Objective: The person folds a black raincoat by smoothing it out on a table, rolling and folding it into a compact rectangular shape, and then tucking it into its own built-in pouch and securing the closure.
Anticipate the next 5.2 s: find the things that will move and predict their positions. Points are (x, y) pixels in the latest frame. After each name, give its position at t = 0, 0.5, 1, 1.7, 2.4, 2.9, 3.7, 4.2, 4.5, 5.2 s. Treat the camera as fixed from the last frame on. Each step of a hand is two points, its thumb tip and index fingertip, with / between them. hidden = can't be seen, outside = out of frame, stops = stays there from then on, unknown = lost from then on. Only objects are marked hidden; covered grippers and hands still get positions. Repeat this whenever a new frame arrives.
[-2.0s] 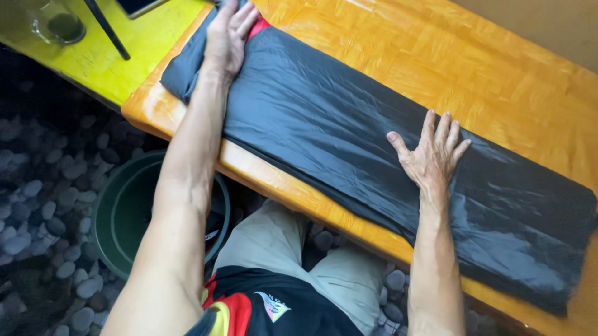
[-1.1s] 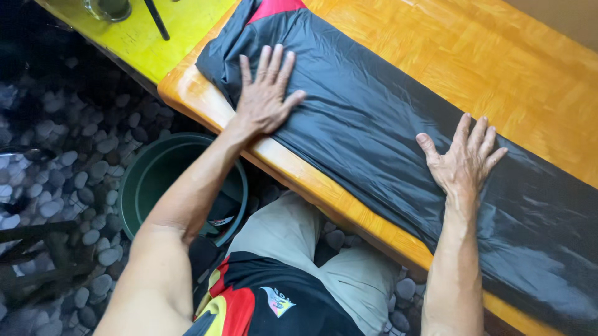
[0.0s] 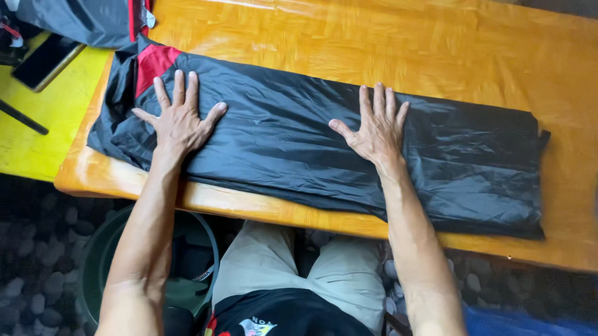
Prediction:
left hand: (223, 104)/(194, 75) (243, 97)/(214, 67) (246, 96)/(213, 66) (245, 95)/(213, 65) (249, 101)/(214, 72) (251, 99)/(214, 69) (252, 105)/(215, 75) (256, 102)/(220, 72) (324, 126)/(315, 85) (460, 172)/(473, 123)
right hand: (331, 121)/(363, 87) (351, 120)/(383, 85) (349, 118)/(382, 83) (351, 121)/(382, 84) (353, 124)/(388, 89) (452, 121)/(481, 93) (451, 119)/(481, 93) (456, 113)/(484, 85) (454, 110)/(486, 84) outside

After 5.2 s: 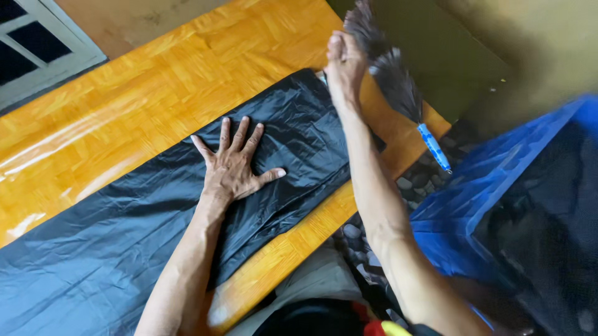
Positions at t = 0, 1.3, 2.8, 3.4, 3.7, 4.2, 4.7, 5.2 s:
black raincoat with red patch: (140, 238) (140, 238) (140, 238) (140, 238) (140, 238) (140, 238) (135, 242) (167, 251)
left hand: (284, 172)/(261, 125) (286, 181)/(260, 127) (144, 296)/(70, 253) (100, 270)/(82, 249) (186, 245)/(173, 231) (190, 250)/(185, 232) (204, 258)/(192, 227) (213, 257)/(201, 236)
right hand: (336, 37)/(331, 34) (253, 151)/(248, 115) (291, 159)/(314, 114) (290, 157)/(314, 113) (293, 157)/(315, 113) (163, 181)/(136, 149) (157, 184)/(150, 171) (215, 242)/(203, 240)

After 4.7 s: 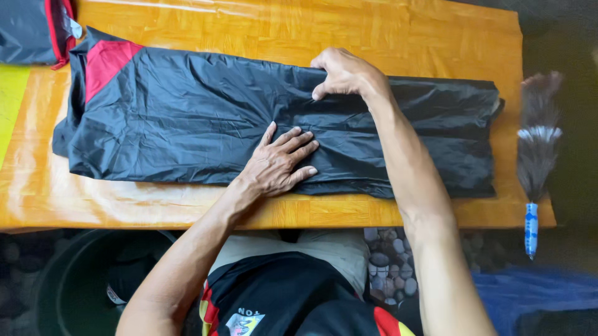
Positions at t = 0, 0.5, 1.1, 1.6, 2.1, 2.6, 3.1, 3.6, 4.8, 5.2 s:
black raincoat with red patch: (278, 123) (284, 148) (283, 158) (278, 162) (278, 158) (278, 154) (278, 153) (261, 153) (263, 155) (257, 161)
left hand: (314, 171)/(318, 144) (305, 178)/(303, 158) (257, 181)/(243, 159) (208, 162)/(195, 148) (147, 136)/(131, 139) (278, 174)/(279, 147) (278, 173)/(283, 161) (276, 176)/(281, 168) (284, 177)/(281, 168) (278, 181)/(276, 170)
right hand: (316, 97)/(316, 84) (316, 169)/(316, 159) (315, 172)/(299, 166) (312, 175)/(287, 172) (314, 172)/(286, 168) (313, 178)/(290, 167) (294, 203)/(292, 188) (330, 184)/(343, 184) (540, 173)/(545, 154) (306, 159)/(321, 127)

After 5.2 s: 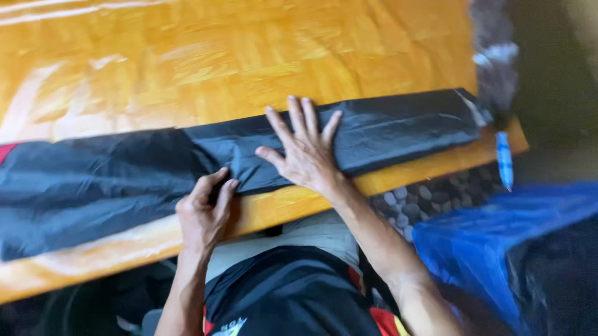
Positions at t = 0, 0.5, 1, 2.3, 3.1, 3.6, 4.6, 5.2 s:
black raincoat with red patch: (206, 163) (215, 159) (226, 153) (201, 143) (220, 135) (238, 127) (228, 139) (228, 139)
left hand: (234, 181)/(228, 169) (96, 148)/outside (63, 180)/(3, 209) (0, 113)/outside (132, 143)/(107, 107) (245, 142)/(238, 94) (155, 124)/(115, 100) (120, 124)/(35, 109)
right hand: (259, 151)/(269, 110) (258, 157)/(275, 109) (255, 167)/(273, 108) (251, 147)/(265, 84) (252, 146)/(267, 85) (268, 142)/(286, 85) (370, 105)/(401, 74) (370, 104)/(403, 77)

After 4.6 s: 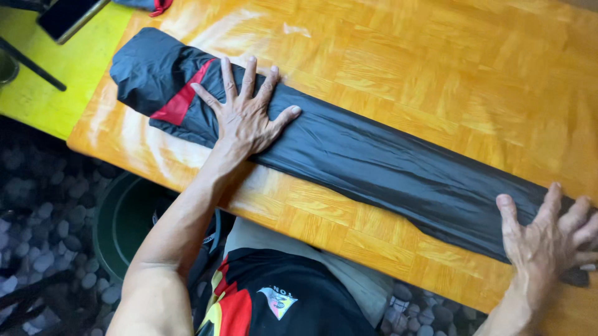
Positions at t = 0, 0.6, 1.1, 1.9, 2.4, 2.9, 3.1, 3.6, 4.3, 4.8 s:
black raincoat with red patch: (346, 151) (346, 151) (346, 151) (346, 151) (346, 151) (346, 151) (346, 151) (346, 151) (338, 143) (315, 137)
left hand: (297, 108)/(277, 69) (271, 93)/(220, 48) (243, 76)/(199, 47) (234, 69)/(182, 50) (275, 99)/(281, 60) (500, 236)/(538, 207) (512, 253)/(558, 227) (531, 247)/(572, 222) (512, 244)/(533, 221) (556, 176)/(575, 163)
right hand: (501, 198)/(557, 186) (502, 197)/(557, 190) (501, 196)/(559, 190) (501, 198)/(561, 191) (504, 203)/(575, 191) (515, 207)/(572, 196) (520, 227)/outside (553, 287)/(553, 279) (536, 230)/(562, 236) (514, 247)/(519, 215)

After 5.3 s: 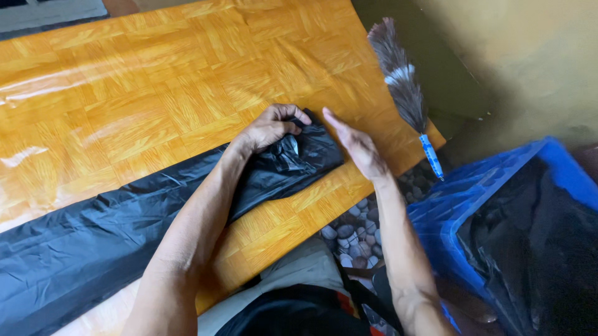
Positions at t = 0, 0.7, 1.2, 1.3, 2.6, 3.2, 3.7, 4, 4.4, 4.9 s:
black raincoat with red patch: (126, 229) (119, 234) (105, 242) (107, 243) (99, 243) (121, 236) (96, 243) (101, 240) (112, 236) (91, 244)
left hand: (301, 129)/(310, 119) (290, 133)/(300, 98) (293, 146)/(287, 112) (285, 166)/(293, 138) (286, 175)/(285, 142) (285, 174)/(292, 146) (284, 174)/(290, 145) (283, 174)/(287, 144) (281, 173)/(283, 141) (267, 169)/(261, 148)
right hand: (343, 134)/(325, 114) (286, 144)/(295, 115) (290, 149)/(290, 120) (288, 149)/(289, 122) (293, 156)/(306, 127) (328, 172)/(337, 151) (310, 149)/(310, 129) (299, 152)/(326, 117) (287, 149)/(302, 144) (288, 166)/(295, 161)

